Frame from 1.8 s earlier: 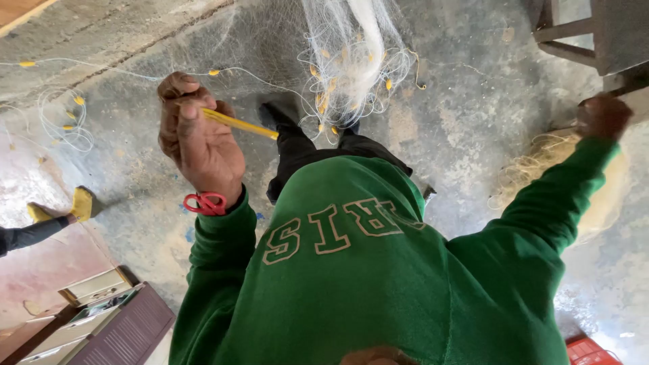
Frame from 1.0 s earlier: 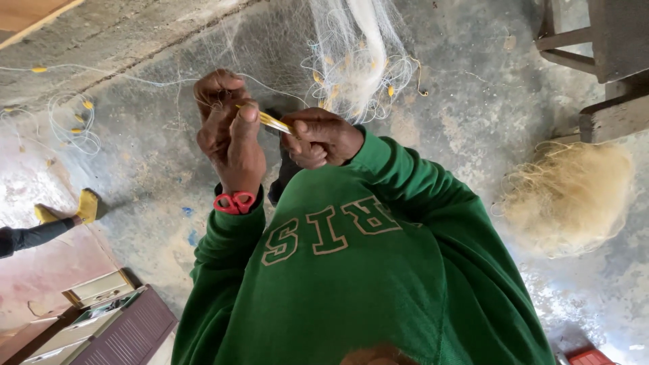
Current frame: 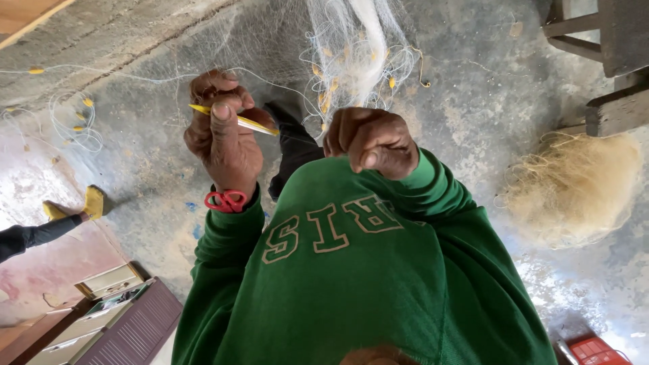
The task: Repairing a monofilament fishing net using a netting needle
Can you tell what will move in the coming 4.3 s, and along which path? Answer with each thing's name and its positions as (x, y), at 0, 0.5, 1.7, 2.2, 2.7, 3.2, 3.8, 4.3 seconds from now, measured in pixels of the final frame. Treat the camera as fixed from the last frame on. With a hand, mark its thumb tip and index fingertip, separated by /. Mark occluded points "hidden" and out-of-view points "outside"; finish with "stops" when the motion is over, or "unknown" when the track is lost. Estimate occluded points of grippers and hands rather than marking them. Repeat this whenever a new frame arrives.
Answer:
yellow netting needle: (235, 120) (230, 122) (222, 118) (221, 119) (224, 122) (227, 122) (224, 125) (254, 139)
left hand: (222, 107)/(244, 105) (216, 107)/(239, 106) (211, 107)/(226, 101) (205, 110)/(224, 102) (207, 111)/(230, 107) (207, 115)/(233, 108) (198, 115)/(225, 107) (264, 118)/(273, 117)
right hand: (362, 159)/(352, 173) (338, 122)/(334, 139) (296, 159)/(281, 152) (298, 143)/(283, 139) (310, 133)/(299, 131) (314, 131)/(303, 130) (295, 145)/(284, 140) (258, 127)/(266, 141)

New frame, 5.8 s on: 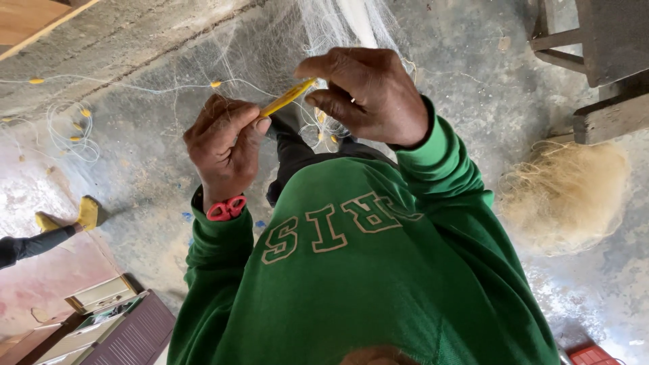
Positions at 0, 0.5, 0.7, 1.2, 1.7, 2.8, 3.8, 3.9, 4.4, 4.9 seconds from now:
yellow netting needle: (285, 99) (282, 109) (273, 111) (262, 113) (258, 114) (213, 114) (191, 107) (192, 106) (219, 109) (246, 127)
left hand: (264, 118)/(258, 116) (264, 128)/(260, 123) (279, 118)/(274, 115) (258, 123)/(259, 118) (254, 119)/(246, 140) (195, 99)/(210, 103) (158, 94)/(185, 97) (160, 95)/(187, 98) (201, 87)/(223, 96) (206, 92)/(241, 108)
right hand: (306, 98)/(299, 72) (297, 84)/(313, 86) (285, 84)/(300, 106) (288, 109)/(284, 107) (277, 123)/(267, 117) (271, 122)/(262, 114) (270, 166)/(250, 143) (263, 146)/(250, 138) (272, 114)/(252, 101) (264, 84)/(253, 86)

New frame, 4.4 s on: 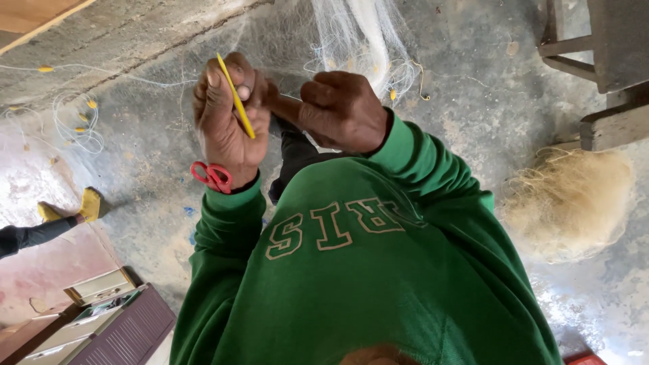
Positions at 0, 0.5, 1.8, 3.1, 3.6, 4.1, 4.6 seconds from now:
yellow netting needle: (235, 96) (261, 115) (261, 72) (275, 76) (237, 67) (203, 58) (205, 70)
left hand: (219, 73)/(240, 84) (224, 78)/(257, 96) (259, 76)/(264, 107) (261, 77)/(273, 88) (278, 71)/(270, 94) (187, 43)/(212, 61) (176, 51)/(204, 63)
right hand: (287, 105)/(267, 90) (281, 73)/(271, 74) (299, 108)/(276, 91) (284, 50)/(274, 50) (280, 52)/(282, 55) (278, 123)/(270, 122) (294, 132)/(284, 132)

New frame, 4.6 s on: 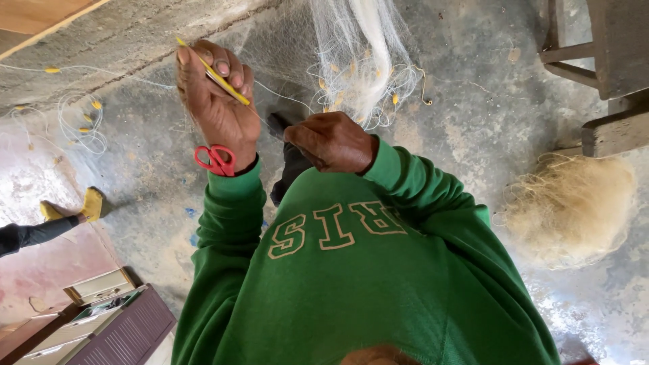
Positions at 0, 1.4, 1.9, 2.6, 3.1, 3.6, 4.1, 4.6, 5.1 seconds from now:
yellow netting needle: (214, 74) (281, 65) (327, 41) (280, 51) (263, 51) (326, 48) (329, 43) (313, 72) (303, 77)
white monofilament fishing net: (353, 57) (353, 57) (353, 57) (353, 57) (305, 10) outside outside (345, 10) (328, 10)
left hand: (187, 56)/(213, 67) (312, 112)/(290, 105) (256, 98)/(266, 117) (189, 75)/(207, 83) (280, 100)/(270, 88) (295, 89)/(300, 92) (250, 70)/(259, 91) (224, 76)/(254, 88) (214, 83)/(265, 92)
right hand: (299, 136)/(290, 136) (267, 82)/(276, 84) (314, 46)/(312, 52) (278, 53)/(259, 52) (262, 53)/(243, 56) (326, 50)/(317, 44) (325, 42)/(320, 40) (315, 60)/(301, 69) (312, 84)/(293, 71)

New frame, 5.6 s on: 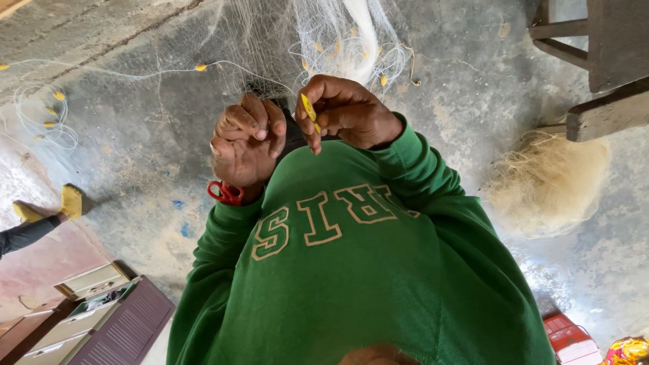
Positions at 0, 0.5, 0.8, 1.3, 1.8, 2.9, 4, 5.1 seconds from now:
yellow netting needle: (310, 113) (282, 123) (277, 123) (289, 118) (304, 121) (332, 119) (332, 125) (435, 57)
white monofilament fishing net: (324, 45) (317, 48) (317, 51) (323, 49) (312, 50) (301, 45) (271, 48) (257, 61)
left hand: (210, 142)/(253, 135) (300, 152)/(286, 121) (297, 156)/(282, 127) (269, 140)/(275, 140) (245, 143)/(255, 149) (191, 183)/(207, 178) (153, 210)/(161, 195) (223, 174)/(187, 159)
right hand: (317, 121)/(303, 111) (298, 135)/(278, 114) (288, 137)/(271, 112) (302, 131)/(282, 93) (303, 123)/(285, 115) (330, 130)/(325, 136) (331, 142)/(322, 150) (409, 59)/(413, 63)

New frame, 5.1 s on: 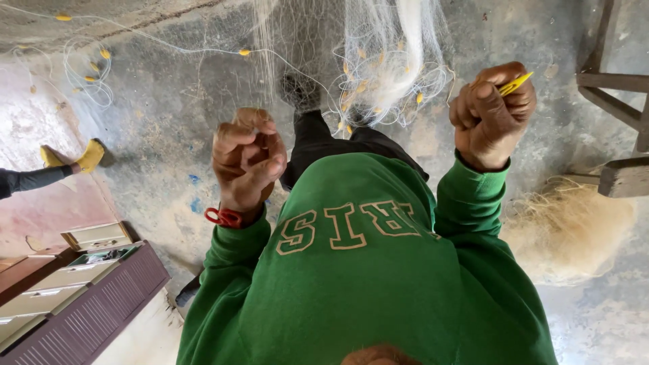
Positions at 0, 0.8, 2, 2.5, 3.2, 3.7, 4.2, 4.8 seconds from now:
yellow netting needle: (509, 87) (344, 183) (356, 168) (407, 135) (428, 129) (423, 161) (324, 162) (327, 159)
white monofilament fishing net: (360, 61) (384, 70) (385, 72) (381, 65) stops
left hand: (279, 160)/(254, 139) (305, 170)/(287, 146) (310, 163)/(291, 149) (309, 160)/(288, 148) (310, 164)/(288, 157) (310, 162)/(287, 161) (316, 168)/(290, 170) (318, 168)/(292, 172)
right hand: (483, 84)/(484, 89) (317, 170)/(314, 168) (326, 165)/(321, 161) (405, 144)/(377, 147) (426, 139)/(399, 143) (424, 166)/(392, 170) (336, 162)/(324, 156) (340, 159)/(333, 156)

